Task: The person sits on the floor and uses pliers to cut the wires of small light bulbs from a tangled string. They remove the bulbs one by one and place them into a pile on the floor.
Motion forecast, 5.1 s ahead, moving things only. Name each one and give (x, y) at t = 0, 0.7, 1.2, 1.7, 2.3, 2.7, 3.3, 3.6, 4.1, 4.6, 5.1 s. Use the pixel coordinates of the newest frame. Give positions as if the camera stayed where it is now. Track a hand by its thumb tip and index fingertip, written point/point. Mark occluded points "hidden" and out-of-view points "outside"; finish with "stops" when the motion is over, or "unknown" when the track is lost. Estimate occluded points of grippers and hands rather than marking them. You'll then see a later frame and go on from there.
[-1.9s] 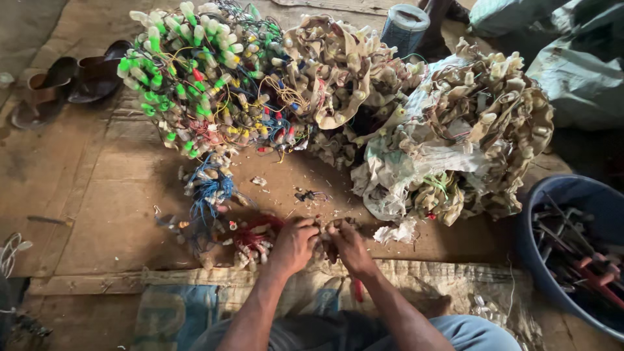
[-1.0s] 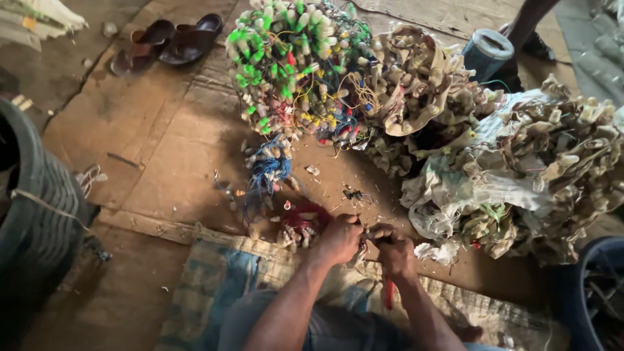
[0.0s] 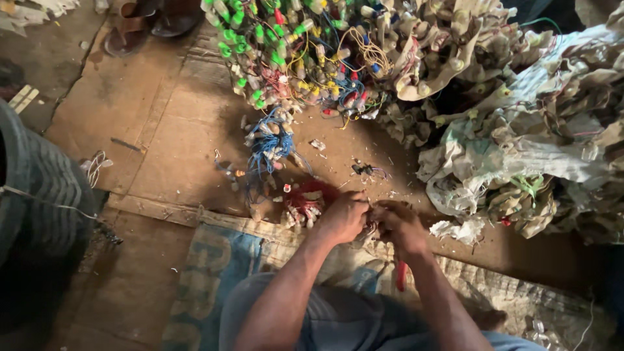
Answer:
left hand: (362, 223)/(361, 221) (362, 216)/(365, 209) (369, 218)/(369, 198) (361, 227)/(359, 224) (364, 221)/(365, 217) (361, 217)/(366, 212) (360, 193)/(357, 195) (366, 207)/(364, 186) (349, 203)/(345, 189) (362, 217)/(365, 211) (364, 213)/(362, 211)
right hand: (383, 215)/(379, 207) (374, 215)/(382, 197) (386, 212)/(382, 213) (389, 209)/(388, 217) (384, 210)/(384, 214) (385, 215)/(386, 211) (372, 226)/(369, 217) (379, 213)/(376, 210) (388, 207)/(384, 209) (382, 210)/(379, 208) (380, 214)/(381, 213)

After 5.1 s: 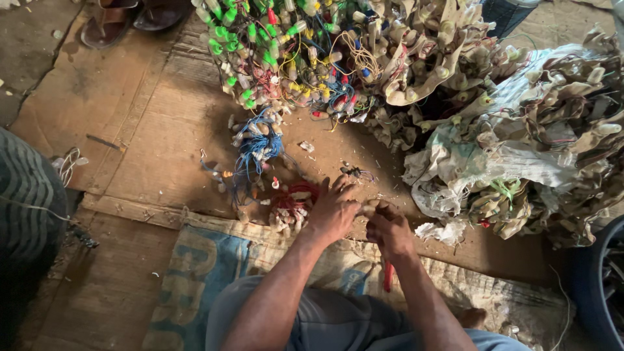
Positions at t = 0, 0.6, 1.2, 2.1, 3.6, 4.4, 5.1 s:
red-handled pliers: (387, 252) (389, 248) (398, 244) (388, 252) (392, 248) stops
red-wired bundle of string lights: (305, 200) (304, 200) (307, 201) (308, 203) (316, 201) (310, 200) (252, 241)
left hand: (354, 213)/(352, 211) (353, 216)/(356, 202) (353, 192)/(348, 194) (360, 213)/(355, 209) (339, 179)/(341, 183) (337, 189)/(333, 184) (244, 227)/(241, 220)
right hand: (370, 213)/(371, 213) (391, 207)/(396, 203) (349, 222)/(351, 217) (383, 200)/(369, 207) (519, 322)/(524, 320) (349, 219)/(347, 211) (273, 204)/(264, 206)

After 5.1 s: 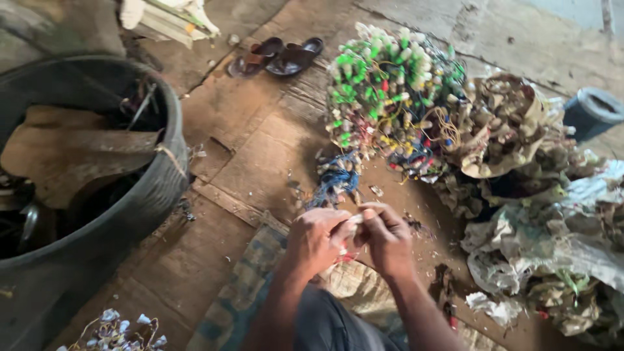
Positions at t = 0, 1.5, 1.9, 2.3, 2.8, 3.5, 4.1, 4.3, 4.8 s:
red-wired bundle of string lights: (347, 240) (309, 254) (306, 246) (309, 243) (317, 255) (317, 260) (317, 254) (311, 249) (324, 222)
left hand: (348, 226)/(345, 220) (291, 230)/(300, 233) (287, 222)/(294, 224) (288, 218)/(289, 210) (314, 251)/(311, 238) (309, 246)/(310, 239) (299, 236)/(302, 238) (283, 230)/(291, 233) (292, 226)/(287, 210)
right hand: (370, 215)/(361, 216) (329, 255)/(325, 244) (303, 280)/(292, 261) (314, 246)/(314, 234) (323, 234)/(321, 246) (321, 242)/(317, 236) (352, 245)/(347, 234) (337, 247)/(335, 242) (334, 233)/(330, 235)

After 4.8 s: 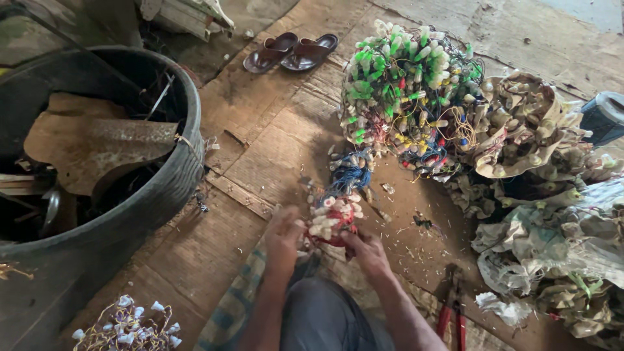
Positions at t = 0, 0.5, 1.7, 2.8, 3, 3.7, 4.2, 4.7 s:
red-wired bundle of string lights: (333, 220) (349, 231) (332, 237) (333, 235) (333, 233) (333, 234) (345, 224) (335, 233)
left hand: (302, 223)/(296, 207) (342, 233)/(339, 221) (353, 237)/(356, 227) (350, 240)/(358, 226) (350, 240)/(358, 228) (352, 241)/(356, 232) (348, 226)/(352, 226) (355, 248)/(355, 239)
right hand: (344, 232)/(339, 234) (348, 250)/(357, 240) (367, 233)/(362, 233) (369, 233)/(360, 236) (370, 232)/(363, 240) (397, 244)/(397, 238) (346, 252)/(354, 238) (374, 236)/(368, 237)

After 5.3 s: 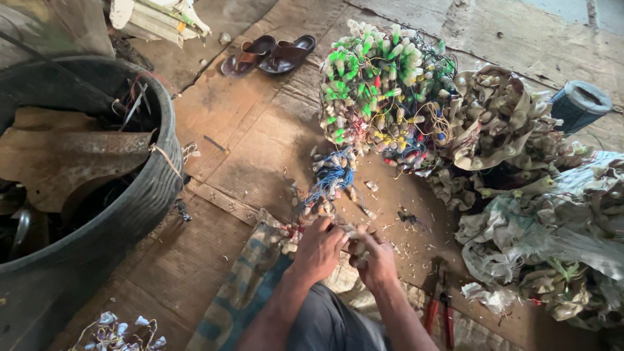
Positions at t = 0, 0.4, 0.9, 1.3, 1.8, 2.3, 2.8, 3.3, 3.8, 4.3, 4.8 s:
red-wired bundle of string lights: (315, 235) (314, 235) (314, 235) (314, 235) (325, 226) (329, 228) (314, 240) (352, 243) (345, 234) (348, 228) (340, 226)
left hand: (346, 239)/(343, 235) (346, 241)/(341, 238) (346, 240)/(344, 235) (345, 240)/(343, 235) (334, 224)/(334, 217) (322, 216)/(327, 221) (346, 255)/(352, 238) (346, 237)/(343, 231) (339, 205)/(326, 200) (355, 229)/(354, 218) (361, 220)/(362, 214)
right hand: (363, 232)/(357, 232) (360, 231)/(355, 238) (364, 239)/(361, 232) (364, 236)/(363, 233) (330, 258)/(341, 243) (318, 261)/(327, 251) (364, 237)/(347, 255) (367, 269)/(369, 265) (408, 267)/(406, 266) outside (484, 323)/(483, 291)

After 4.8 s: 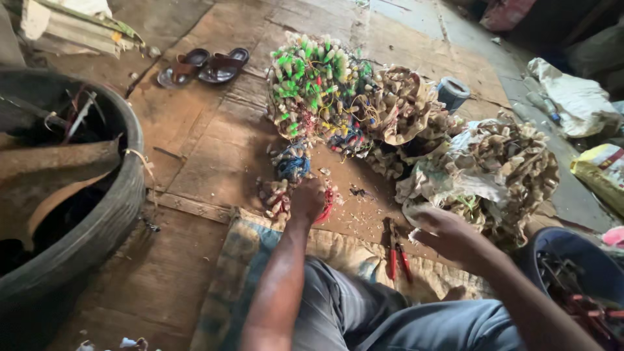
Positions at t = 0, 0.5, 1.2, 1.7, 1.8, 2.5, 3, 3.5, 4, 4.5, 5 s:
red-wired bundle of string lights: (304, 200) (316, 197) (276, 192) stops
left hand: (321, 191)/(320, 186) (331, 177)/(340, 172) (296, 218)/(292, 207) (309, 220)/(310, 210) (307, 222)/(309, 216) (306, 214)/(303, 209) (306, 210)/(302, 209) (302, 209)/(301, 209) (311, 212)/(300, 198) (302, 220)/(302, 208) (299, 215)/(301, 207)
right hand: (422, 237)/(418, 219) (315, 187)/(323, 167) (297, 235)/(293, 230) (319, 211)/(316, 209) (316, 209)/(315, 208) (313, 208)/(311, 209) (314, 207)/(312, 202) (318, 206)/(316, 201) (314, 203)/(309, 205) (315, 210)/(311, 209) (312, 203)/(306, 210)

